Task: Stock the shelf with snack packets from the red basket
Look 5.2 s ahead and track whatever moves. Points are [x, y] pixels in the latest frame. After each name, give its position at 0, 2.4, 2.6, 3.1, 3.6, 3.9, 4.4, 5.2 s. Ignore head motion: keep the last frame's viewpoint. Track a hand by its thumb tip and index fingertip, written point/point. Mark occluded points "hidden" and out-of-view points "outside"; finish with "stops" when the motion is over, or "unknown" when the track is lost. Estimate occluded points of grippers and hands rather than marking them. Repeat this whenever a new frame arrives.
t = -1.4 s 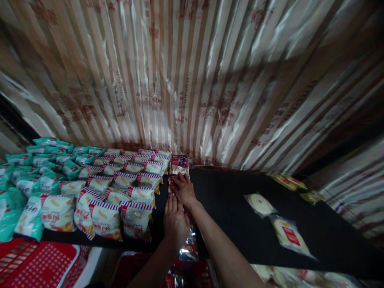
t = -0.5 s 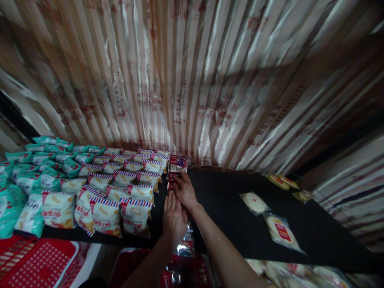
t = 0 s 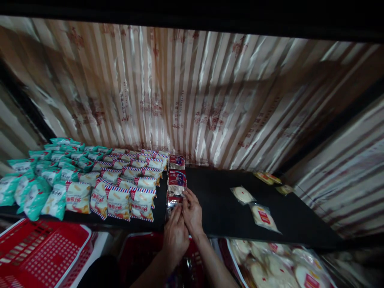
red and silver snack packet: hidden [156, 273] [160, 271] [177, 260] [182, 229] [180, 216] [179, 208] [177, 207]
right hand: [186, 199]/[182, 193] [167, 272]/[162, 273] [171, 273]/[166, 270] [189, 260]/[187, 249] [194, 223]/[198, 210] [191, 210]/[194, 201] [189, 205]/[192, 200] [188, 202]/[190, 197]

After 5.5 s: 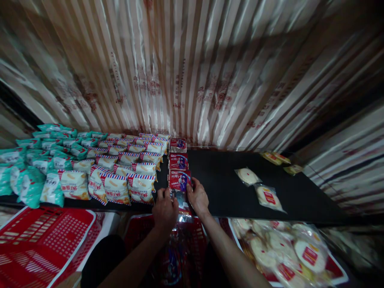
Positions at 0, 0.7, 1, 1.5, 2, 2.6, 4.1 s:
left hand: [173, 198]/[170, 190] [185, 198]/[182, 183] [185, 197]/[183, 184] [184, 196]/[183, 184] [183, 193]/[182, 181] [183, 191]/[181, 178] [186, 191]/[182, 180]
right hand: [190, 184]/[192, 179] [192, 173]/[193, 169] [188, 161]/[189, 160] [186, 157]/[185, 160] [187, 155]/[186, 157] [186, 154]/[186, 156] [168, 161]/[169, 156]

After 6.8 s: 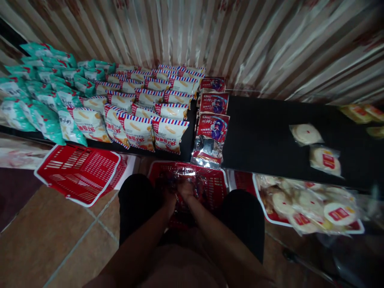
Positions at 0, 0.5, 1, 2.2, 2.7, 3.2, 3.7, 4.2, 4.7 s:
red and silver snack packet: [178, 192] [186, 196] [187, 203] [244, 251] [243, 210] [239, 129] [229, 88] [224, 84] [220, 83]
left hand: [177, 190]/[178, 191] [179, 201]/[181, 194] [173, 196]/[178, 193] [220, 218]/[208, 196] [214, 190]/[209, 174] [224, 134]/[221, 129] [227, 99]/[220, 102] [224, 96]/[220, 95] [222, 99]/[220, 93]
right hand: [178, 184]/[176, 183] [191, 193]/[192, 195] [191, 194]/[191, 188] [241, 234]/[228, 213] [258, 215]/[243, 205] [251, 129]/[244, 125] [233, 98]/[235, 86] [225, 89]/[222, 86] [223, 90]/[221, 91]

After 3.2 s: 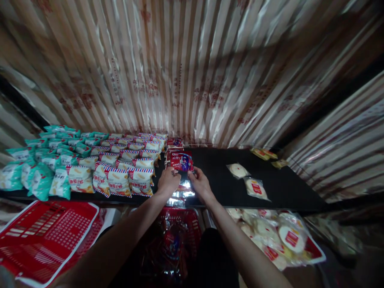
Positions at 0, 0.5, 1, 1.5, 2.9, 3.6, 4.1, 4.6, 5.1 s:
red and silver snack packet: [180, 171] [176, 148] [175, 145] [174, 145] [175, 145] [175, 146] [175, 146] [176, 146] [174, 148]
left hand: [177, 175]/[176, 172] [178, 153]/[176, 154] [177, 150]/[176, 149] [178, 152]/[177, 148] [177, 151]/[173, 147] [179, 155]/[174, 148] [179, 153]/[174, 148] [181, 154]/[179, 148] [190, 176]/[191, 169]
right hand: [188, 171]/[189, 168] [183, 151]/[184, 144] [180, 145]/[179, 143] [179, 146]/[179, 146] [172, 142]/[171, 142] unknown

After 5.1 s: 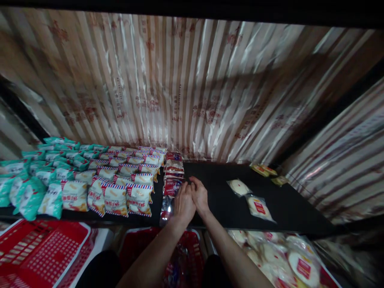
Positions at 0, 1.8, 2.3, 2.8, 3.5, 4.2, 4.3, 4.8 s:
red and silver snack packet: hidden hidden [163, 284] outside [174, 267] [183, 226] [184, 214] [179, 178]

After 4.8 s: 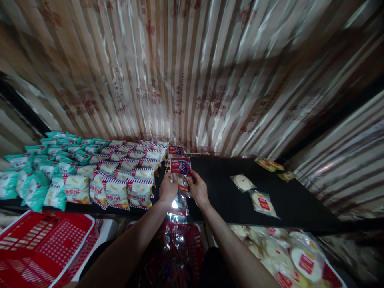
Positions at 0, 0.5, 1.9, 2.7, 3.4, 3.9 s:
red and silver snack packet: [181, 174] [178, 162] [175, 161] [175, 161] [175, 160] [174, 164]
left hand: [178, 182]/[174, 176] [175, 169]/[174, 165] [171, 169]/[171, 166] [172, 173]/[170, 167] [173, 173]/[169, 167] [176, 181]/[177, 173]
right hand: [188, 178]/[189, 171] [184, 167]/[183, 164] [173, 161]/[173, 157] [168, 162]/[170, 156] [169, 159]/[170, 154] [180, 168]/[177, 164]

